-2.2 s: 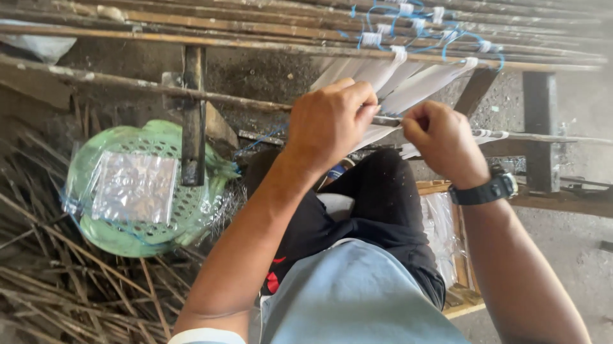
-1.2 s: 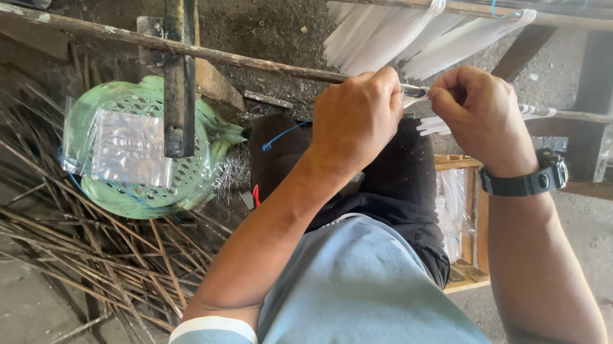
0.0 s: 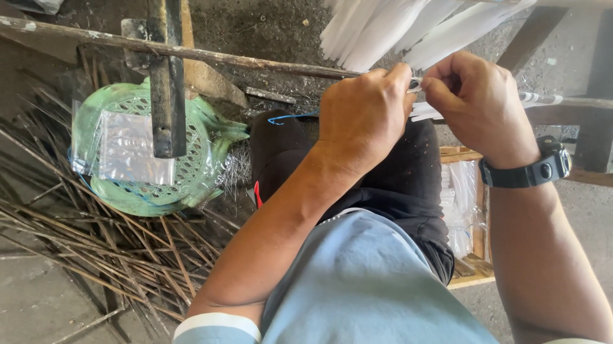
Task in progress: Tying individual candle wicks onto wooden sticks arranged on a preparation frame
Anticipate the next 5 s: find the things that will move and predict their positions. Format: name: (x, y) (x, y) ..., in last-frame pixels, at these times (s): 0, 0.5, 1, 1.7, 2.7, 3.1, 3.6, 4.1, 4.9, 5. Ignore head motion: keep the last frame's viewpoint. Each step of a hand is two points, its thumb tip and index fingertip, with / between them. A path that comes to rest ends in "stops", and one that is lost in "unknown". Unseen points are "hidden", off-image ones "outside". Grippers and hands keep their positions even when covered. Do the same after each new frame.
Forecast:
blue tying string: (297, 117) (294, 115) (305, 111) (305, 110) (344, 118) (529, 76) (612, 121) (578, 109) outside outside
bundle of white candles: (415, 86) (413, 85) (413, 84) hidden (384, 99) stops
left hand: (410, 94)/(394, 95) (403, 74)/(393, 85) (401, 67)/(396, 80) (413, 67)/(405, 85) (305, 144)/(301, 143) (472, 69)/(461, 79) (595, 117)/(588, 110) (585, 110)/(570, 112) outside/(612, 120) outside
right hand: (432, 82)/(435, 91) (433, 83)/(435, 91) (434, 81)/(437, 91) (438, 80)/(437, 88) (450, 75)/(459, 85) (610, 108)/(582, 118) outside/(607, 131) outside/(586, 88) outside outside

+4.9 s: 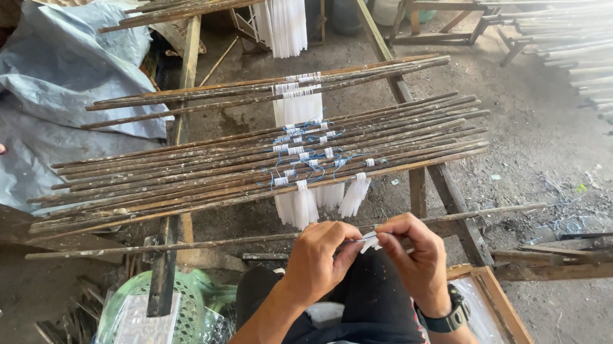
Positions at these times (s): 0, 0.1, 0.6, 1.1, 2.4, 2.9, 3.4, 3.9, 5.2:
blue tying string: (366, 238) (369, 239) (342, 235) (345, 250) (345, 234) (337, 235) hidden hidden hidden
left hand: (362, 242)/(356, 241) (363, 241)/(358, 243) (321, 229)/(321, 231) (338, 241)/(337, 244) (334, 233)/(334, 237) (350, 235)/(348, 237) (353, 236)/(352, 235) (358, 237)/(356, 238) (351, 250)/(349, 239)
right hand: (379, 234)/(379, 236) (381, 234)/(381, 236) (350, 255)/(354, 242) (359, 245)/(355, 255) (362, 232)/(360, 238) (360, 235)/(357, 236) (363, 235)/(360, 234) (366, 235)/(362, 235) (359, 243)/(361, 249)

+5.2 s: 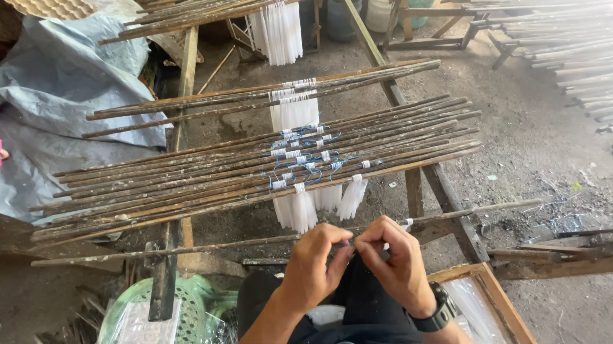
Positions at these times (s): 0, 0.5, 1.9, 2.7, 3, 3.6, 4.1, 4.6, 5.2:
blue tying string: hidden (321, 268) hidden hidden (340, 246) (341, 242) (337, 238) (337, 240) (334, 236)
left hand: (351, 249)/(348, 239) (326, 294)/(327, 291) (340, 247)/(339, 252) (341, 246)/(339, 251) (335, 241)/(337, 256) (337, 242)/(338, 252) (335, 242)/(334, 248) (331, 240)/(333, 248) (331, 240)/(331, 247)
right hand: (359, 243)/(361, 248) (342, 274)/(339, 285) (351, 250)/(353, 258) (353, 245)/(354, 253) (344, 240)/(342, 242) (342, 248)/(344, 246) (350, 245)/(347, 249) (341, 248)/(345, 243) (341, 246)/(342, 238)

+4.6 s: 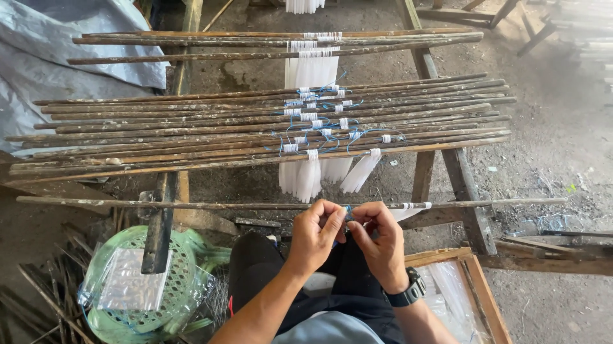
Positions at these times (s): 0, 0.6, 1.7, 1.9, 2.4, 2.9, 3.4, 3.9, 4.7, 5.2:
long wax-spotted wooden stick: (295, 206) (295, 206) (295, 206) (295, 206) (295, 206) (295, 206) (295, 206) (291, 201) (308, 197) (297, 182)
blue tying string: (348, 212) (344, 208) (347, 214) (347, 222) (334, 213) (331, 206) (306, 196) stops
bundle of white candles: (405, 213) (405, 213) (405, 213) (405, 213) (405, 213) (405, 213) (405, 213) (401, 213) (400, 232) (386, 218)
left hand: (343, 211)/(343, 220) (343, 212)/(341, 219) (344, 220)/(343, 219) (346, 229)/(346, 218) (360, 238)/(363, 220) (325, 218)/(323, 218) (263, 198)/(269, 200) (286, 207)/(278, 192) (286, 204)/(274, 196) (273, 187)/(260, 176)
right hand: (352, 221)/(356, 217) (351, 219)/(353, 210) (352, 216)/(353, 219) (358, 217)/(358, 221) (376, 227)/(372, 232) (382, 208)/(377, 204) (448, 209)/(442, 201) (406, 212)/(406, 197) (385, 214)/(383, 209) (394, 204)/(376, 194)

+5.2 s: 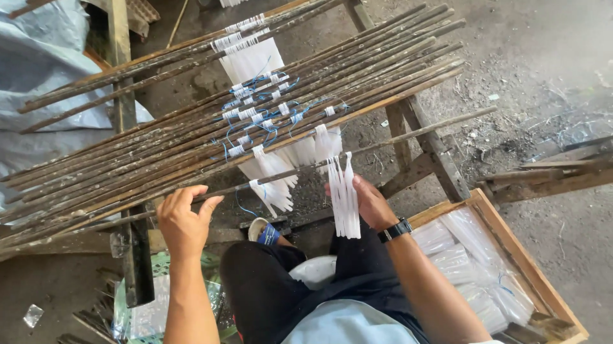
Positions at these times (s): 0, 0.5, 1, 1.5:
bundle of white candles: (344, 196) (337, 177) (331, 162) (331, 162)
left hand: (222, 198)/(205, 191) (220, 196)/(201, 192) (220, 188)/(202, 187) (202, 69)/(195, 53)
right hand: (354, 178)/(338, 172) (369, 171)/(348, 163) (366, 115)/(365, 113) (348, 115)/(351, 119)

